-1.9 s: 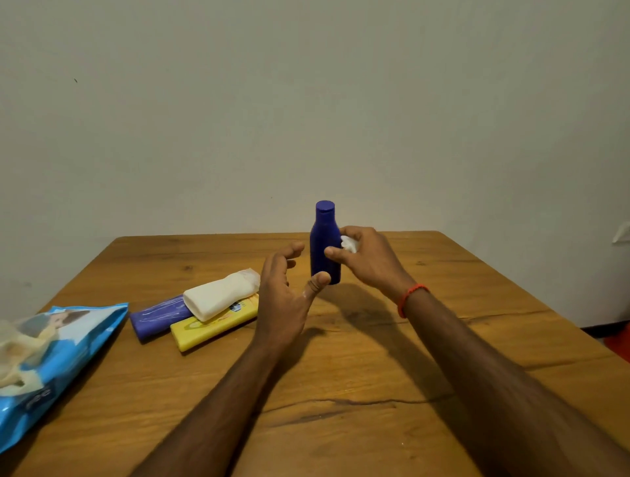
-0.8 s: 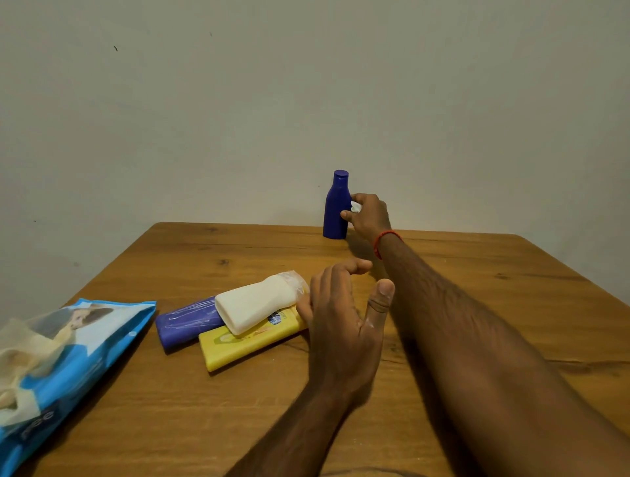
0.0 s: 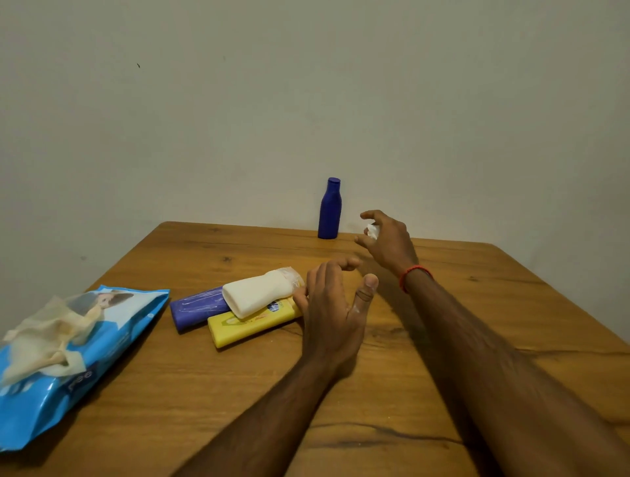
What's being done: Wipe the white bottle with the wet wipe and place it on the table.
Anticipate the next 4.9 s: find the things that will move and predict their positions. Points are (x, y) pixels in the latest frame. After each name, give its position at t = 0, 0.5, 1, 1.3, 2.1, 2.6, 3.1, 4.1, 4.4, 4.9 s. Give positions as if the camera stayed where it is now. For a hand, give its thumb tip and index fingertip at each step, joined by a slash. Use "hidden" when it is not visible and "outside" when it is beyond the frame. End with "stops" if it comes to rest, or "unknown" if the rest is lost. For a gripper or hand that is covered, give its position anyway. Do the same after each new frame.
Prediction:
white bottle with orange-rimmed cap: (261, 292) (261, 292) (261, 292) (280, 282) (324, 254) (323, 274) (341, 287) (326, 280) (338, 299) (369, 318)
crumpled white wet wipe: (372, 231) (379, 275) (369, 290) (373, 290) (364, 267) (337, 284) (359, 260) (340, 260) (341, 263) (354, 261)
left hand: (372, 271)/(365, 262) (369, 274)/(360, 264) (361, 277)/(347, 262) (299, 295)/(262, 257) (343, 279)/(317, 232) (354, 309)/(339, 256) (356, 312)/(347, 252) (346, 289)/(331, 240) (355, 283)/(351, 258) (387, 307)/(373, 280)
right hand: (354, 238)/(364, 213) (357, 274)/(362, 250) (346, 291)/(353, 273) (343, 281)/(368, 272) (363, 270)/(366, 244) (334, 289)/(345, 274) (367, 259)/(375, 240) (352, 269)/(353, 255) (353, 274)/(352, 259) (361, 266)/(360, 240)

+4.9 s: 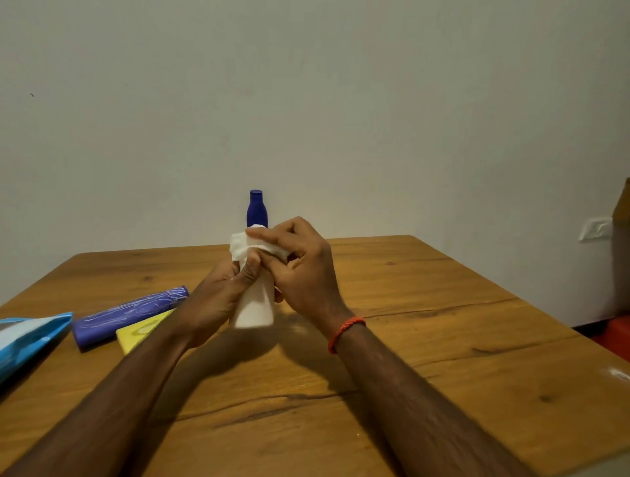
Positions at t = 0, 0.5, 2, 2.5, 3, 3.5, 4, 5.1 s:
white bottle with orange-rimmed cap: (256, 284) (245, 275) (253, 279) (209, 260) (217, 269) (218, 270) (254, 282) (248, 279)
crumpled white wet wipe: (253, 245) (262, 247) (258, 235) (244, 304) (249, 257) (241, 275) (258, 237) (239, 253)
left hand: (256, 262)/(272, 260) (226, 242)/(255, 245) (230, 240)/(262, 249) (178, 223)/(232, 234) (208, 229)/(213, 243) (178, 236)/(233, 240) (222, 240)/(265, 247) (222, 239)/(251, 245)
right hand: (260, 249)/(256, 226) (264, 250)/(269, 252) (258, 242)/(265, 235) (232, 297)/(233, 286) (254, 251)/(252, 231) (241, 281)/(238, 257) (265, 239)/(271, 231) (249, 255)/(252, 243)

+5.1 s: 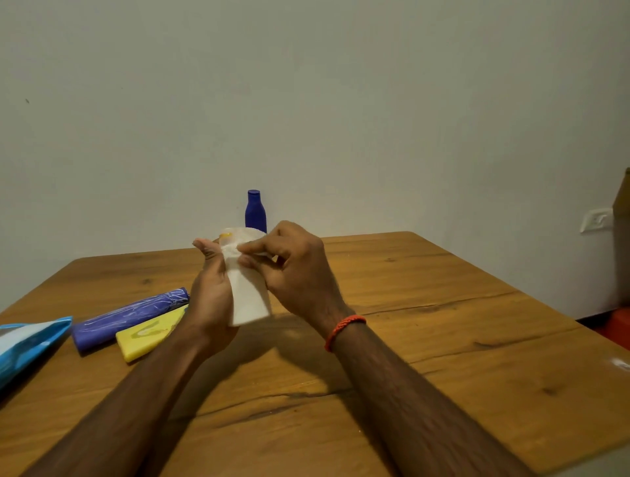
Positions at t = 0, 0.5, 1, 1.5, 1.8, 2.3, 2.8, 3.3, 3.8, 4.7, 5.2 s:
white bottle with orange-rimmed cap: (245, 278) (237, 289) (251, 276) (219, 270) (254, 275) (220, 264) (243, 273) (206, 268) (202, 272) (230, 269) (251, 292)
crumpled white wet wipe: (236, 253) (235, 248) (267, 226) (216, 314) (253, 241) (216, 312) (262, 245) (229, 311) (201, 303) (231, 286) (229, 263)
left hand: (220, 240)/(249, 245) (206, 232)/(258, 243) (200, 230)/(277, 248) (200, 232)/(241, 245) (236, 234)/(267, 244) (193, 230)/(235, 243) (212, 235)/(237, 246) (161, 240)/(206, 251) (154, 253)/(195, 255) (181, 232)/(241, 245) (200, 238)/(268, 253)
right hand: (246, 255)/(249, 243) (230, 272)/(233, 256) (274, 233)/(274, 232) (227, 311)/(219, 296) (258, 247)/(258, 232) (227, 311)/(220, 294) (260, 246)/(259, 239) (231, 311)/(232, 301) (213, 311)/(213, 295) (243, 282)/(246, 268) (238, 267)/(239, 253)

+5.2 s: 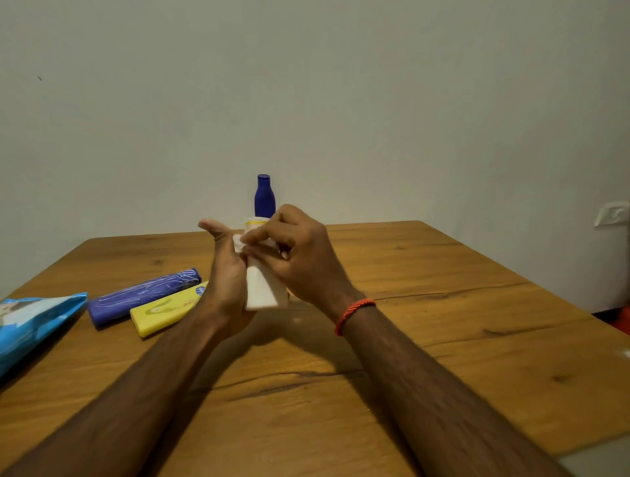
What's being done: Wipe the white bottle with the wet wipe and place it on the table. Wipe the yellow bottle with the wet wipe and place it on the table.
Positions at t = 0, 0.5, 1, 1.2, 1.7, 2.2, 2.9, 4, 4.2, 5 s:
white bottle with orange-rimmed cap: (262, 273) (244, 257) (256, 262) (258, 262) (296, 229) (294, 208) stops
yellow lotion bottle: (170, 308) (170, 308) (170, 308) (170, 308) (170, 308) (170, 308) (170, 308) (188, 305) (193, 308) (240, 264)
crumpled white wet wipe: (241, 243) (265, 251) (289, 272) (288, 272) (311, 230) (306, 212) (307, 221) (276, 268) (265, 268) (264, 267)
left hand: (213, 217)/(279, 235) (235, 216)/(247, 229) (245, 221)/(264, 235) (247, 216)/(264, 215) (265, 232)/(273, 230) (281, 241)/(288, 235) (301, 252)/(299, 249) (228, 305)/(204, 279) (235, 305)/(215, 275) (267, 283)/(249, 247)
right hand: (250, 247)/(252, 233) (267, 250)/(275, 250) (254, 263)/(262, 239) (259, 268)/(260, 252) (296, 231)/(302, 220) (297, 214)/(302, 205) (292, 221)/(299, 204) (280, 272)/(271, 247) (268, 272)/(263, 247) (269, 269)/(266, 260)

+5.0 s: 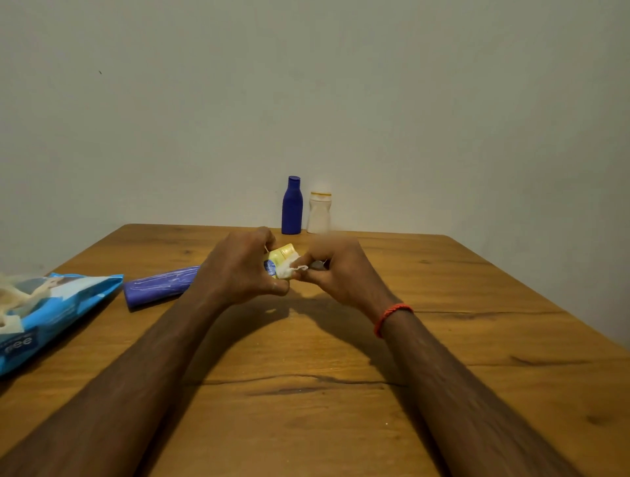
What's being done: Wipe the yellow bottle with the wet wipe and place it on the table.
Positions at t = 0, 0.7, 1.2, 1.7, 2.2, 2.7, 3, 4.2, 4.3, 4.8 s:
yellow lotion bottle: (273, 264) (271, 259) (288, 257) (278, 273) (290, 279) (289, 286) (271, 272) (253, 268) (259, 269) (258, 265)
crumpled white wet wipe: (290, 268) (295, 259) (306, 234) (290, 247) (310, 228) (281, 233) (264, 269) (271, 299) (264, 287) (257, 290)
left hand: (292, 284)/(277, 247) (295, 274)/(273, 240) (307, 273)/(298, 230) (300, 260)/(292, 225) (291, 236)/(308, 239) (248, 215)/(313, 234) (217, 209)/(290, 228) (226, 214)/(265, 224) (235, 214)/(273, 225) (233, 206)/(268, 217)
right hand: (295, 271)/(292, 261) (298, 265)/(296, 257) (309, 237)/(307, 233) (299, 247)/(294, 242) (314, 228)/(315, 220) (294, 240)/(290, 224) (271, 277)/(264, 261) (278, 297)/(270, 290) (275, 287)/(269, 278) (264, 293)/(260, 284)

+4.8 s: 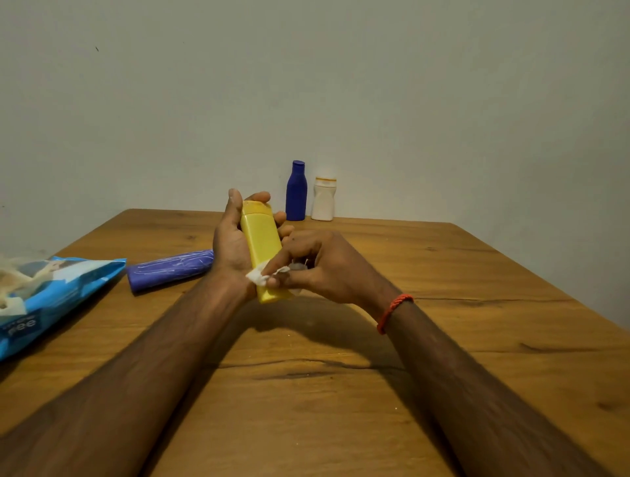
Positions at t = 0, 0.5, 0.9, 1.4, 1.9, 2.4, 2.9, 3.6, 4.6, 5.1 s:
yellow lotion bottle: (264, 249) (269, 240) (274, 254) (270, 250) (266, 255) (284, 264) (278, 261) (281, 262) (264, 251) (274, 256)
crumpled white wet wipe: (263, 274) (308, 221) (292, 237) (272, 267) (284, 260) (276, 235) (280, 259) (287, 261) (263, 296) (293, 258)
left hand: (238, 188)/(274, 200) (253, 195)/(266, 203) (266, 201)/(295, 210) (246, 192)/(272, 200) (220, 193)/(271, 203) (242, 197)/(291, 210) (236, 197)/(283, 208) (241, 197)/(288, 206) (222, 188)/(270, 201) (233, 181)/(283, 199)
right hand: (270, 278)/(266, 268) (310, 221)/(310, 208) (295, 239)/(290, 222) (279, 271)/(271, 258) (284, 256)/(286, 241) (281, 235)/(286, 218) (282, 259)/(282, 243) (291, 260)/(290, 246) (263, 305)/(258, 285) (276, 250)/(293, 240)

